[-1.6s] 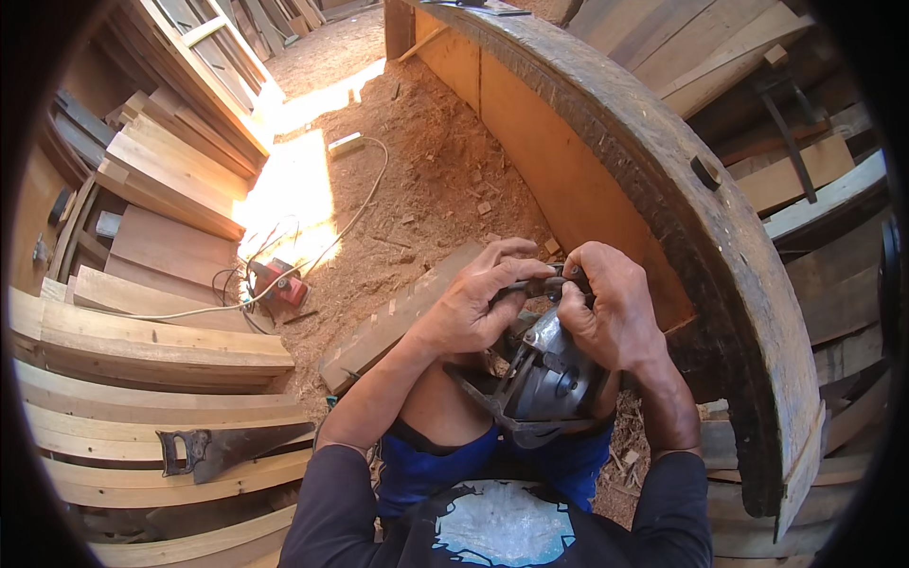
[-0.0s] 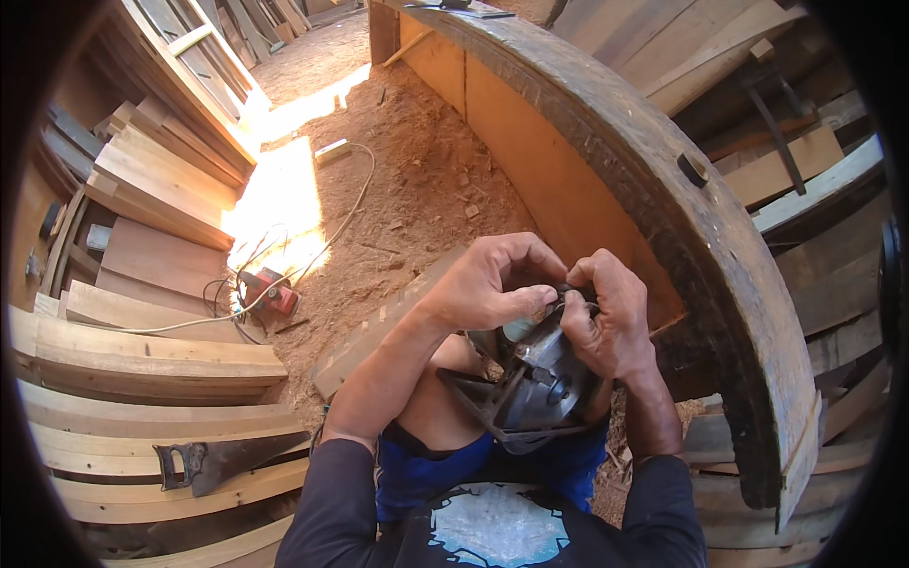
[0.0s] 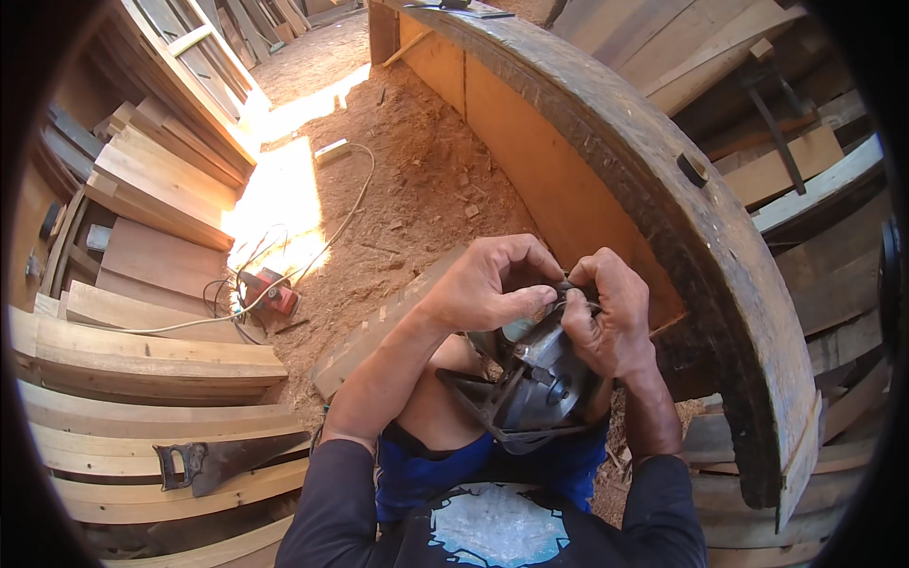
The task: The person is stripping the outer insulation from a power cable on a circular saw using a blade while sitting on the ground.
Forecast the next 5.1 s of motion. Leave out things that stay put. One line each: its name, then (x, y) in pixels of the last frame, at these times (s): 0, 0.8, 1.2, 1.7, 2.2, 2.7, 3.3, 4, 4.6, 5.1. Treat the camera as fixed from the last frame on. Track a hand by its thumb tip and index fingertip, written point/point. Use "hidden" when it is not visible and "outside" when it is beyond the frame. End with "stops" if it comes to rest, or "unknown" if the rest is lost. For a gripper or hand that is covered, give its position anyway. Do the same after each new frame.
circular saw: (534, 381) (536, 381) (538, 372) (531, 366) (506, 366) (516, 376) (519, 372) (522, 379) (527, 382) (514, 384)
grey power cable: (560, 293) (551, 289) (564, 292) (555, 288) (523, 250) (549, 278) (546, 271) (557, 309) (562, 335) (552, 323)
left hand: (549, 296)/(563, 274) (543, 294)/(545, 283) (527, 295)/(532, 288) (496, 286)/(500, 283) (452, 268)/(462, 261) (477, 283)/(488, 277) (482, 275)/(489, 274) (493, 297)/(499, 290) (507, 314)/(513, 309) (510, 305)/(520, 294)
right hand: (574, 298)/(579, 281) (560, 296)/(568, 281) (608, 291)/(601, 249) (619, 289)/(610, 252) (573, 341)/(560, 290) (577, 375)/(585, 321) (590, 316)/(583, 303) (615, 314)/(599, 295) (596, 324)/(591, 314) (584, 325)/(580, 320)

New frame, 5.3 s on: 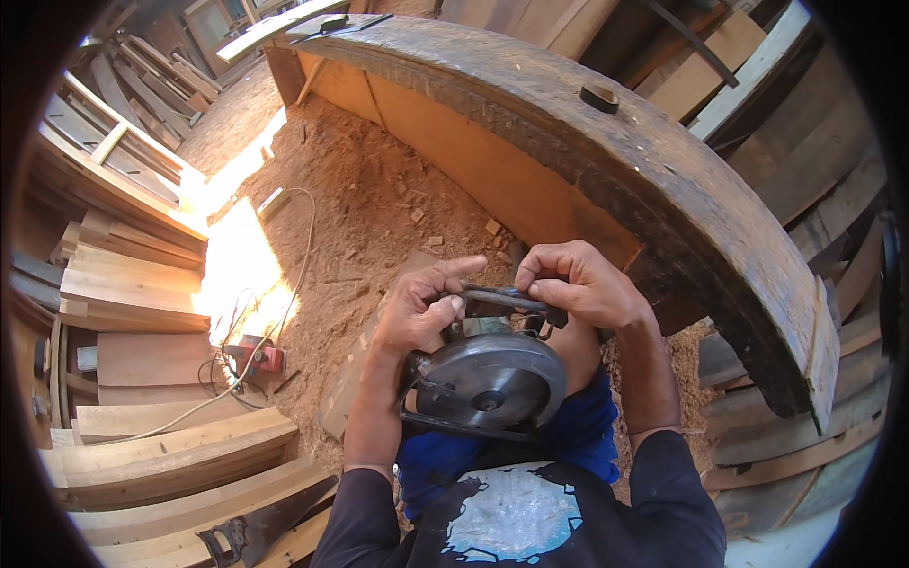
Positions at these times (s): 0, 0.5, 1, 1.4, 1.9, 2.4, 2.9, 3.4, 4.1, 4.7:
grey power cable: (503, 300) (510, 309) (505, 303) (506, 336) (506, 342) (503, 338) (505, 325) (507, 315) (508, 299) (505, 290)
left hand: (454, 304)/(476, 280) (446, 308)/(468, 293) (435, 306)/(458, 286) (435, 321)/(459, 307) (438, 325)/(458, 313) (435, 323)/(457, 309) (433, 317)/(457, 300) (438, 308)/(458, 289) (442, 304)/(463, 285) (444, 297)/(464, 280)
right hand: (531, 293)/(523, 290) (540, 274)/(524, 276) (537, 325)/(531, 289) (540, 310)/(539, 285) (544, 313)/(548, 290) (549, 320)/(553, 297) (553, 322)/(557, 299) (560, 318)/(560, 295) (562, 308)/(565, 285) (556, 307)/(563, 278)

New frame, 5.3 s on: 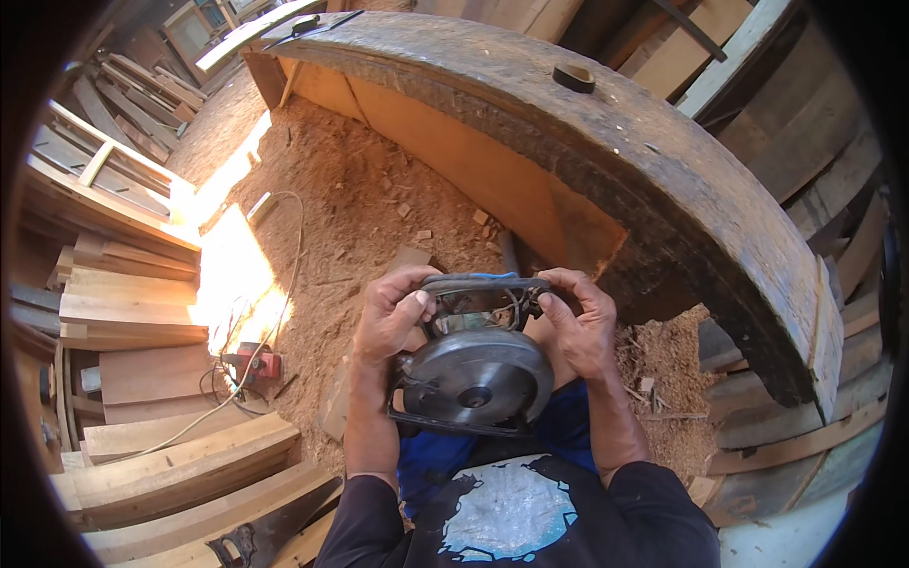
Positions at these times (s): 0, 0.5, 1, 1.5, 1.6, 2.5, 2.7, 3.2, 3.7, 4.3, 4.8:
circular saw: (474, 369) (476, 366) (476, 374) (473, 374) (476, 376) (467, 387) (467, 392) (470, 391) (475, 383) (490, 371) (497, 379)
grey power cable: (486, 284) (486, 279) (484, 298) (483, 301) (485, 301) (470, 307) (467, 307) (469, 302) (477, 284) (492, 264) (511, 271)
left hand: (423, 295)/(441, 274) (426, 293)/(444, 274) (421, 306)/(441, 284) (423, 308)/(443, 286) (427, 309)/(447, 288) (460, 315)/(479, 293) (460, 316)/(476, 294) (464, 311)/(457, 289) (469, 295)/(471, 283) (487, 270)/(490, 269) (500, 279)/(503, 279)
right hand: (543, 297)/(542, 275) (548, 286)/(542, 277) (546, 292)/(540, 293) (546, 297)/(539, 298) (548, 297)/(540, 296) (485, 320)/(475, 293) (484, 317)/(477, 294) (484, 313)/(482, 299) (494, 290)/(493, 279) (503, 268)/(504, 257) (520, 277)/(522, 266)

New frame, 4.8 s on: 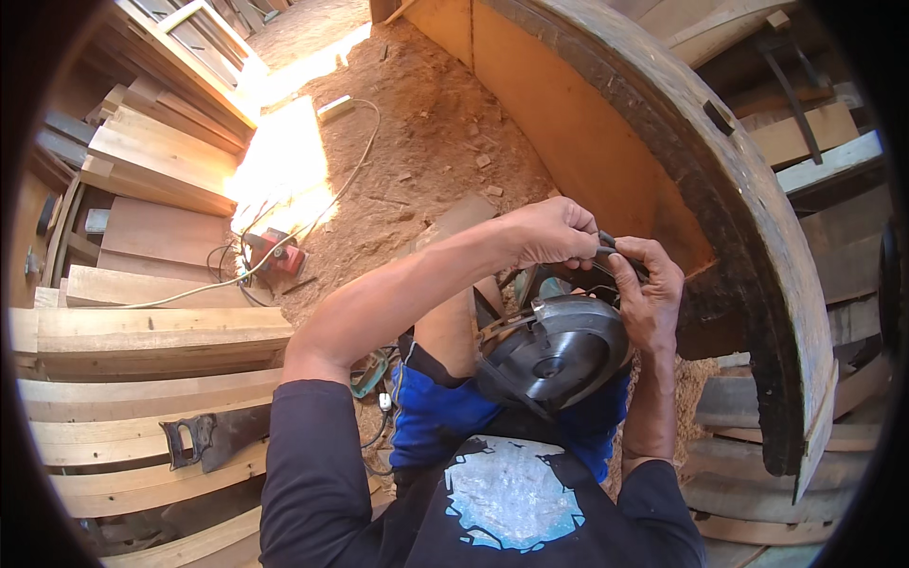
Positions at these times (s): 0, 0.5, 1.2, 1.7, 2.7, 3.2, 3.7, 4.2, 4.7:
circular saw: (554, 346) (537, 359) (542, 355) (536, 348) (543, 345) stops
grey power cable: (606, 250) (587, 270) (570, 259) (602, 256) (603, 236) (597, 226) (594, 219) stops
left hand: (593, 254)/(593, 255) (567, 274)/(573, 272) (561, 266)/(570, 261) (546, 262)/(552, 261) (534, 251)/(543, 250) (533, 247)/(539, 246) stops
right hand: (614, 259)/(620, 249) (599, 277)/(606, 263) (584, 275)/(587, 258) (637, 269)/(647, 235) (659, 255)/(651, 250) (632, 277)/(618, 268) (631, 279)/(621, 285) stops

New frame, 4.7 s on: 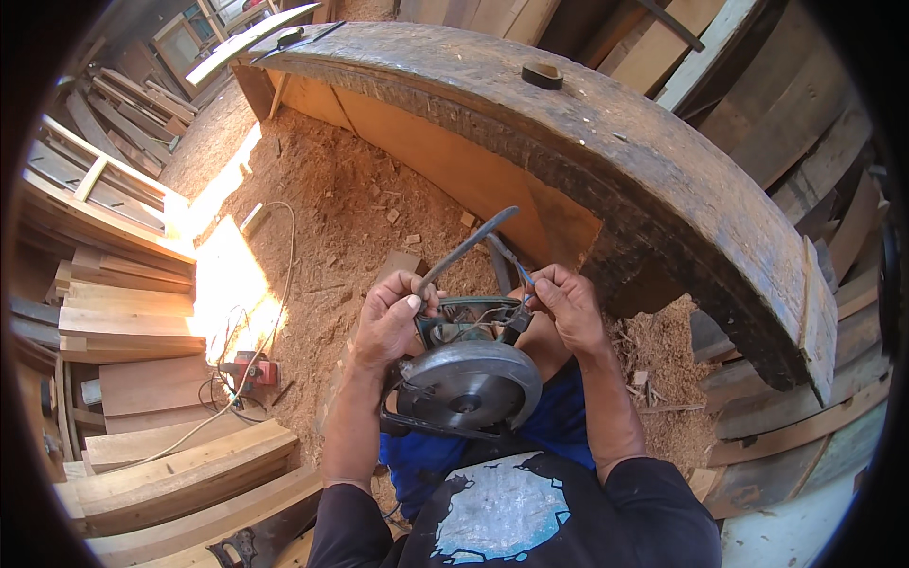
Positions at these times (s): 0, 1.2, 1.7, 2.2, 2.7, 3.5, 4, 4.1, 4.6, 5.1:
grey power cable: (464, 244) (462, 244) (462, 244) (461, 244) (460, 244) (461, 244) (470, 245) (472, 247) (426, 291) (469, 263)
left hand: (417, 300)/(421, 294) (416, 302)/(419, 294) (416, 302)/(419, 296) (414, 301)/(419, 294) (414, 302)/(419, 295) (416, 302)/(419, 295) (426, 295)/(431, 289) (429, 294)/(434, 290) (434, 295)/(440, 290) (424, 297)/(430, 292)
right hand: (539, 279)/(528, 286) (541, 282)/(533, 292) (537, 285)/(530, 292) (538, 288)/(531, 293) (537, 287)/(530, 292) (537, 296)/(530, 298) (537, 305)/(532, 305) (543, 300)/(539, 293) (444, 301)/(425, 283) (516, 254)/(501, 242)

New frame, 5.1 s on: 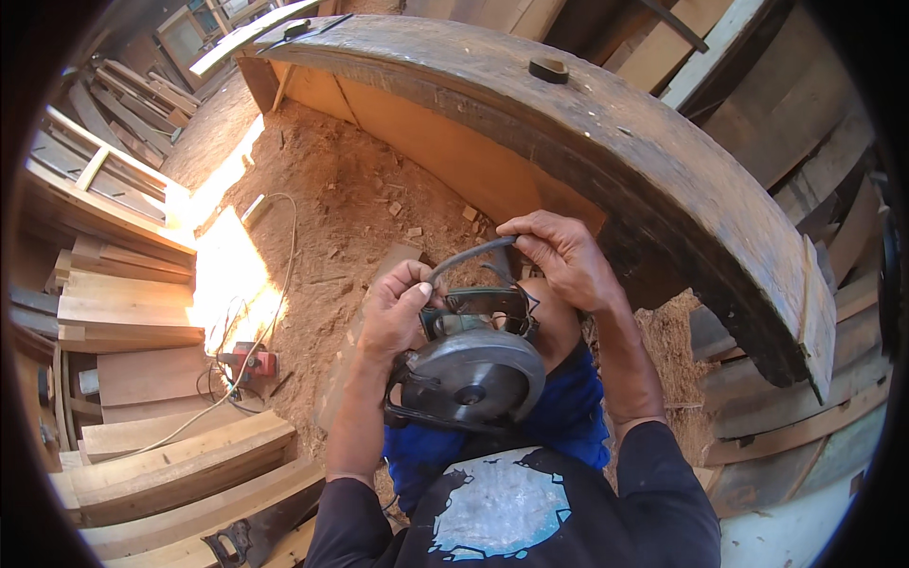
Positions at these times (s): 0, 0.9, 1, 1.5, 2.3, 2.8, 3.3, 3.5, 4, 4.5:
circular saw: (472, 369) (470, 365) (469, 369) (461, 382) (461, 383) (457, 379) (466, 367) (459, 368) (453, 355) (421, 318)
grey power cable: (472, 253) (473, 245) (460, 253) (451, 281) (451, 282) (445, 280) (474, 245) (475, 253) (513, 344) (477, 333)
left hand: (426, 286)/(432, 282) (433, 283)/(438, 280) (434, 282)/(439, 279) (462, 286)/(467, 281) (459, 283)/(463, 279) (455, 279)/(460, 274) (452, 285)/(456, 284) (437, 299)/(443, 296) (430, 368)/(434, 360) (411, 353)/(420, 350)
right hand: (518, 244)/(504, 232) (512, 252)/(506, 231) (494, 260)/(483, 225) (460, 286)/(445, 277) (456, 280)/(443, 278) (443, 275)/(431, 271) (507, 217)/(500, 196) (525, 199)/(509, 194) (442, 226)/(444, 224) (459, 297)/(456, 294)

